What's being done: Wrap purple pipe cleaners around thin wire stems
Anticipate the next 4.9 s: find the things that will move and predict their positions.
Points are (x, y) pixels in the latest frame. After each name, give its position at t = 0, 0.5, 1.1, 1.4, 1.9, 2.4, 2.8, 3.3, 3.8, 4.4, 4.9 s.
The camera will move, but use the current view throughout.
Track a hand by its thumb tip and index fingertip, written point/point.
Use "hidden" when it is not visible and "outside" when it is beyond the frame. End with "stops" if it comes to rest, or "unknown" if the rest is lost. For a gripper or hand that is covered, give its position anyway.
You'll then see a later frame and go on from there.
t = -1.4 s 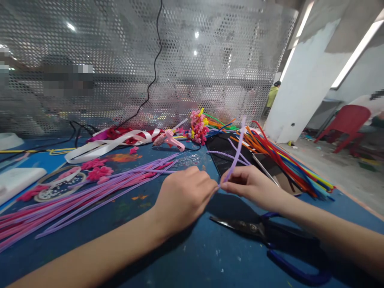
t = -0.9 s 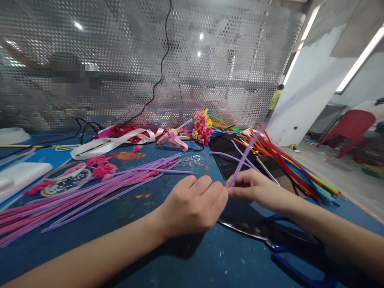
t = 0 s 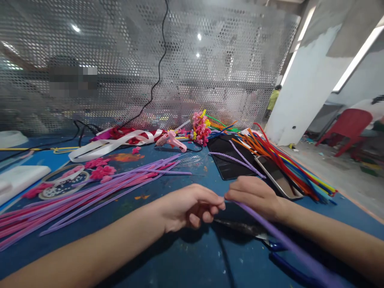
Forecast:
purple pipe cleaner: (273, 230) (245, 156) (273, 156) (254, 228) (272, 162) (267, 227) (264, 232) (262, 234) (262, 235) (277, 192) (275, 253)
left hand: (225, 201)/(222, 211) (215, 190)/(212, 200) (214, 196)/(211, 199) (222, 198)/(213, 209) (213, 201)/(217, 200) (214, 199)/(215, 199) (215, 200)/(216, 200) (215, 199)/(215, 200) (215, 199)/(215, 201) (212, 196)/(215, 197) (202, 211)/(205, 207)
right hand: (233, 198)/(223, 201) (223, 194)/(219, 196) (218, 192)/(216, 196) (226, 199)/(217, 200) (219, 200)/(216, 202) (222, 200)/(217, 201) (225, 203)/(217, 201) (226, 203)/(217, 201) (225, 203)/(217, 201) (221, 193)/(218, 194) (219, 212)/(213, 214)

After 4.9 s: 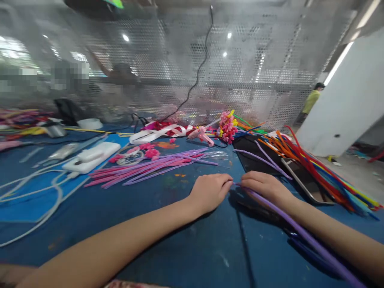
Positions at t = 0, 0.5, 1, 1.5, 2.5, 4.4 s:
purple pipe cleaner: (291, 222) (267, 218) (258, 212) (263, 220) (263, 220) (262, 207)
white charging cable: (51, 192) (51, 192) (20, 206) (15, 189) (112, 177) (87, 160)
left hand: (232, 184)/(232, 184) (80, 172)/(88, 167) (53, 158)/(48, 154) (124, 169)/(127, 167) (206, 209)/(205, 212) (137, 122)/(141, 129)
right hand: (245, 187)/(240, 189) (245, 186)/(239, 190) (244, 186)/(237, 190) (247, 182)/(231, 174) (205, 177)/(206, 185) (238, 173)/(243, 174)

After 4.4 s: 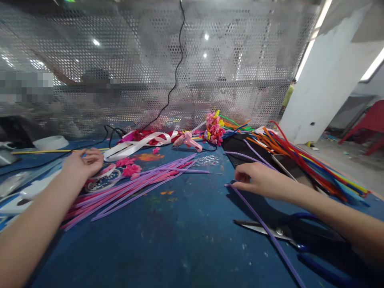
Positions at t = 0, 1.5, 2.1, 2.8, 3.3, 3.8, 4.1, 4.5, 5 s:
purple pipe cleaner: (267, 229) (243, 198) (235, 194) (215, 144) (231, 207) (230, 197) (227, 187) (224, 162) (247, 162)
thin wire stem: hidden (217, 143) (196, 155) (230, 146) (225, 146) (232, 139) (233, 149) hidden hidden
left hand: (105, 141)/(111, 149) (203, 171)/(201, 182) (195, 169)/(195, 181) (206, 182)/(207, 189) (204, 178)/(200, 190) (204, 183)/(202, 191) (205, 186)/(205, 192) (208, 189)/(206, 195) (207, 181)/(205, 190)
right hand: (234, 186)/(238, 185) (202, 169)/(206, 174) (211, 171)/(212, 176) (208, 170)/(210, 176) (206, 181)/(209, 177) (209, 169)/(209, 164) (213, 163)/(211, 162) (220, 151)/(217, 153) (220, 148)/(218, 149)

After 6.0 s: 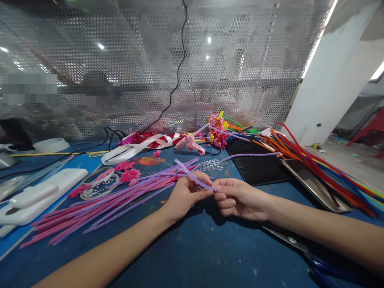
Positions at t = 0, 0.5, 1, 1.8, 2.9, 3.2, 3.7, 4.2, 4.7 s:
purple pipe cleaner: (195, 178) (192, 175) (190, 168) (184, 175) (203, 172) (240, 191) (241, 225) (262, 146) (205, 166)
thin wire stem: hidden (193, 184) (190, 185) (206, 165) (226, 137) (208, 148) (172, 170) (182, 180) (160, 180)
left hand: (215, 191)/(210, 186) (220, 195)/(206, 192) (214, 185)/(209, 181) (218, 184)/(203, 181) (218, 190)/(220, 189) (183, 180)/(186, 181) (219, 189)/(213, 188) (219, 186)/(215, 177) (223, 201)/(209, 194)
right hand: (213, 190)/(215, 192) (213, 198)/(214, 206) (214, 192)/(213, 195) (216, 191)/(219, 196) (232, 160)/(235, 159) (236, 155)/(239, 155) (216, 192)/(217, 197) (219, 195)/(221, 203) (219, 196)/(223, 202)

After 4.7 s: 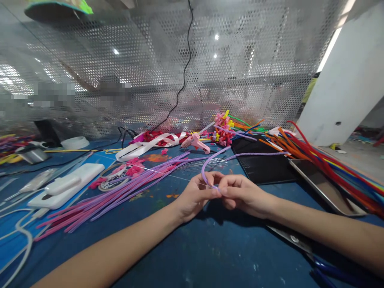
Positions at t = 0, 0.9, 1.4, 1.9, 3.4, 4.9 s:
purple pipe cleaner: (207, 162) (152, 205) (202, 212) (157, 204) (211, 111) (165, 168)
left hand: (222, 196)/(210, 188) (216, 185)/(220, 184) (217, 187)/(221, 186) (218, 181)/(215, 184) (217, 177)/(217, 177) (231, 201)/(227, 215)
right hand: (220, 191)/(223, 197) (220, 184)/(216, 188) (220, 171)/(227, 186) (223, 183)/(224, 196) (227, 164)/(230, 196) (236, 216)/(232, 209)

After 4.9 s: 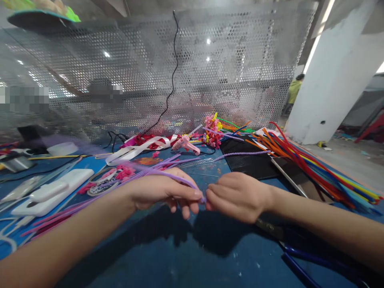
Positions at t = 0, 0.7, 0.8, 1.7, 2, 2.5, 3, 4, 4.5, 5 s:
purple pipe cleaner: (147, 170) (150, 157) (192, 167) (188, 152) (197, 226) (154, 193) (161, 219) (171, 183) (178, 179) (182, 217)
left hand: (207, 198)/(204, 210) (197, 188)/(197, 192) (202, 192)/(197, 201) (206, 189)/(195, 197) (198, 187)/(200, 189) (201, 191)/(198, 198) (192, 186)/(198, 182) (201, 194)/(198, 206) (197, 201)/(202, 198) (204, 213)/(199, 199)
right hand: (210, 210)/(210, 204) (202, 186)/(205, 198) (207, 199)/(207, 200) (210, 196)/(208, 195) (205, 183)/(209, 196) (205, 196)/(209, 205) (214, 169)/(213, 161) (207, 203)/(213, 205) (207, 200)/(213, 202) (207, 205)/(211, 205)

